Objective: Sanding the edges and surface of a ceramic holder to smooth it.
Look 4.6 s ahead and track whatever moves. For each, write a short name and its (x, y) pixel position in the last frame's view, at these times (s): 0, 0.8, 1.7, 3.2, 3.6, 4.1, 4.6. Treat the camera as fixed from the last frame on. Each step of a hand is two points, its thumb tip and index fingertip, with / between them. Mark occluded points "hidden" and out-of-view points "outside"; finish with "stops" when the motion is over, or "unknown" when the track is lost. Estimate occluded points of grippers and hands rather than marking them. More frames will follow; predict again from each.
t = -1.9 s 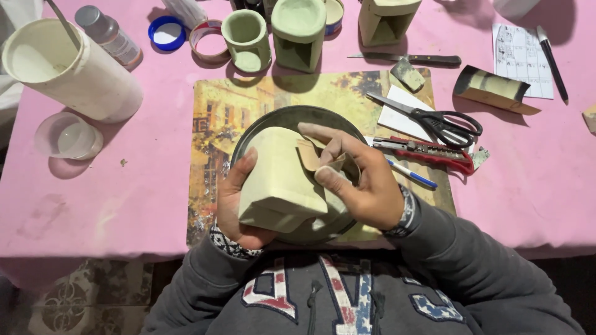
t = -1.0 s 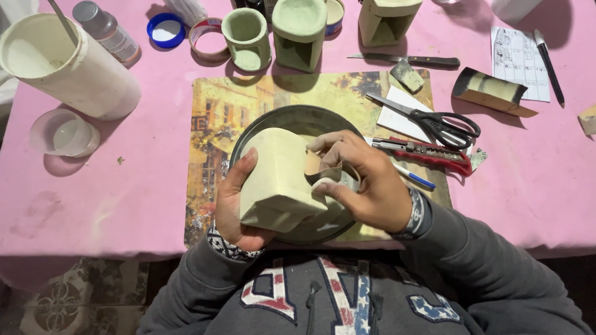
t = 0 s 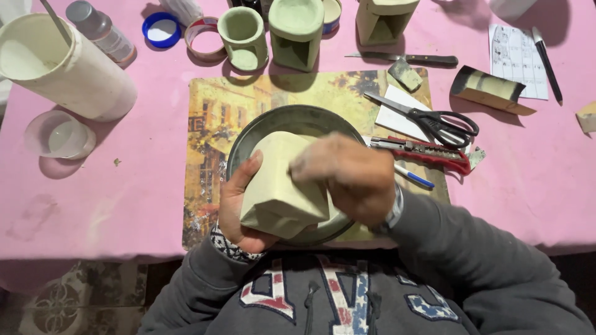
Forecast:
pale square ceramic holder: (281, 184) (281, 183) (267, 175) (251, 163) (248, 164) (241, 169) (253, 171)
folded sandpaper piece with tan backing: (296, 170) (309, 144) (306, 171) (289, 174) (283, 189) (306, 162) (289, 200)
left hand: (254, 155)/(298, 151) (250, 157)/(291, 152) (231, 151)/(279, 141) (220, 152)/(253, 130) (219, 160)/(242, 135) (211, 180)/(228, 149) (224, 183)/(246, 156)
right hand: (319, 168)/(302, 176) (335, 148)/(315, 147) (329, 169)/(309, 172) (319, 179)/(296, 177) (316, 188)/(293, 193) (337, 172)/(310, 166) (324, 194)/(301, 204)

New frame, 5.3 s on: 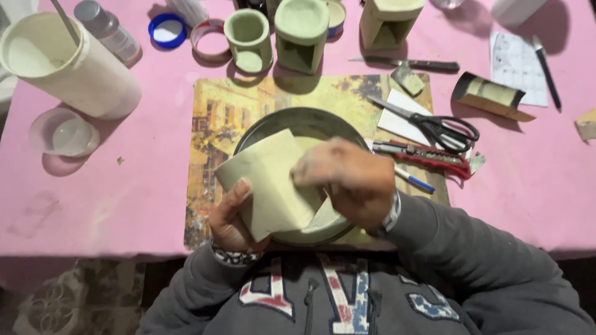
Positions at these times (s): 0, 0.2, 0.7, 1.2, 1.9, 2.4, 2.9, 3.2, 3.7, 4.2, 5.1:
pale square ceramic holder: (268, 184) (267, 186) (280, 189) (280, 188) (276, 175) (292, 177) (287, 167) (284, 168) (288, 172) (288, 177) (276, 151)
folded sandpaper piece with tan backing: (297, 175) (299, 175) (304, 141) (296, 163) (350, 121) (354, 155) (356, 156) (363, 163) (322, 150) (320, 167) (341, 139)
left hand: (241, 184)/(265, 160) (235, 184)/(261, 158) (247, 184)/(273, 167) (250, 182)/(273, 166) (228, 169)/(263, 151) (250, 154)/(288, 146) (292, 178)/(276, 131) (291, 181)/(285, 139) (273, 179)/(299, 165) (288, 191)/(298, 152) (305, 182)/(251, 143)
right hand: (327, 175)/(305, 182) (331, 173)/(305, 182) (316, 149)/(308, 142) (327, 165)/(303, 168) (342, 122)/(334, 113) (350, 143)/(336, 143) (353, 146)/(342, 142) (359, 155)/(346, 152) (349, 157)/(327, 156) (337, 173)/(323, 169) (332, 141)/(319, 123)

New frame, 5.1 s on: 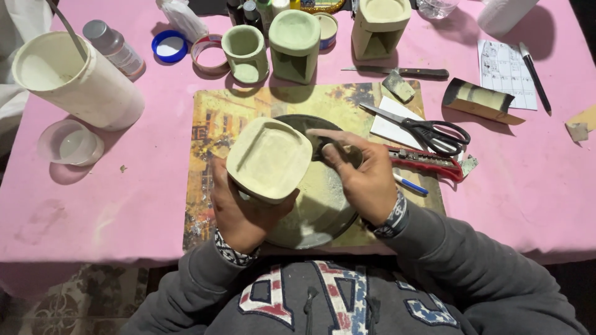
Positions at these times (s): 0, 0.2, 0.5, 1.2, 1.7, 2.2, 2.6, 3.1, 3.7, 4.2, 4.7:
pale square ceramic holder: (269, 161) (269, 162) (277, 166) (271, 188) (272, 193) (256, 191) (248, 182) (249, 170) (245, 165) stops
folded sandpaper piece with tan backing: (332, 149) (327, 170) (330, 173) (323, 174) (311, 170) (302, 172) (297, 167) (295, 160) (300, 153) (309, 143) (292, 147)
left hand: (298, 190)/(245, 154) (297, 187)/(244, 156) (299, 196)/(255, 159) (290, 204)/(257, 167) (279, 216)/(257, 184) (248, 206)/(243, 171) (236, 197)/(249, 160) (234, 197)/(259, 165) (232, 190)/(250, 154) (222, 186)/(244, 150) (231, 192)/(246, 153)
right hand: (323, 150)/(310, 134) (327, 175)/(307, 147) (325, 181)/(312, 149) (342, 192)/(305, 157) (330, 204)/(309, 165) (337, 228)/(313, 181) (326, 212)/(307, 177) (346, 199)/(309, 166) (329, 196)/(303, 164) (335, 191)/(315, 148) (332, 192)/(299, 157)

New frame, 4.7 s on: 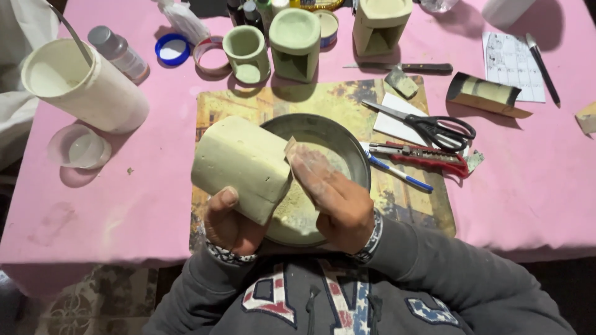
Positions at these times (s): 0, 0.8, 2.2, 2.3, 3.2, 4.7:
pale square ceramic holder: (242, 167) (249, 177) (247, 154) (245, 153) (255, 136) (282, 161)
folded sandpaper piece with tan backing: (292, 149) (328, 179) (320, 179) (320, 158) (334, 142) (320, 163)
left hand: (232, 193)/(247, 155) (261, 219)/(261, 202) (241, 184)/(244, 149) (229, 171)/(244, 142) (253, 165)/(244, 137) (279, 197)/(285, 185)
right hand: (332, 193)/(298, 158) (317, 186)/(300, 168) (320, 183)/(304, 166) (332, 164)/(318, 138) (346, 166)/(334, 129) (337, 196)/(312, 181)

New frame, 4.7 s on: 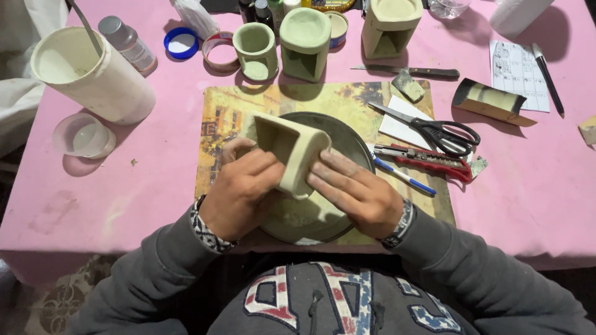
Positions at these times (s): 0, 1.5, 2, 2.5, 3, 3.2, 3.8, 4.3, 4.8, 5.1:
pale square ceramic holder: (284, 154) (288, 158) (291, 169) (295, 174) (296, 176) (294, 176) (296, 179) (294, 178) (296, 182) (289, 180)
folded sandpaper piece with tan backing: (323, 156) (325, 155) (366, 154) (355, 178) (342, 173) (341, 175) (346, 174) (350, 181) (346, 178) (342, 179)
left hand: (280, 191)/(287, 178) (268, 193)/(283, 163) (267, 201)/(276, 163) (272, 209)/(286, 182) (292, 219)/(300, 193) (288, 217)/(296, 187) (289, 222)/(299, 194) (284, 221)/(296, 193) (286, 227)/(299, 197) (292, 227)/(294, 200)
right hand: (339, 190)/(314, 174) (360, 168)/(337, 165) (380, 157)/(372, 144) (342, 186)/(346, 180) (335, 174)/(320, 149) (335, 183)/(319, 154) (333, 176)/(322, 156) (332, 180)/(324, 160) (332, 183)/(322, 157) (336, 185)/(319, 160)

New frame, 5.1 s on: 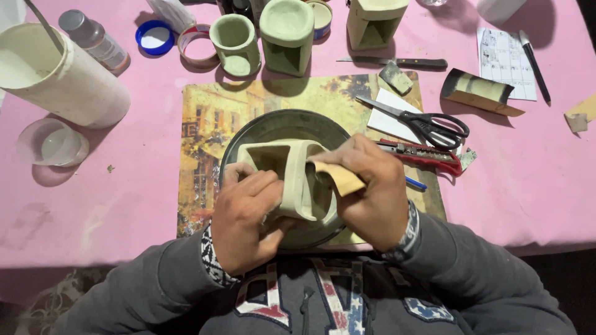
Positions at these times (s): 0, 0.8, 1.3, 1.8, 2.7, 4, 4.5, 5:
folded sandpaper piece with tan backing: (338, 177) (334, 163) (334, 168) (331, 178) (333, 171) (330, 166) (329, 178) (328, 157)
left hand: (288, 226)/(290, 199) (289, 219)/(284, 195) (287, 218)/(283, 197) (282, 219)/(280, 201) (281, 219)/(279, 201) (288, 218)/(283, 194) (280, 222)/(278, 196) (283, 226)/(281, 200)
right hand: (331, 183)/(314, 158) (333, 169)/(316, 149) (330, 176)/(316, 155) (326, 181)/(316, 165) (322, 176)/(315, 170) (324, 174)/(311, 156) (323, 180)/(313, 167) (320, 163)/(310, 143)

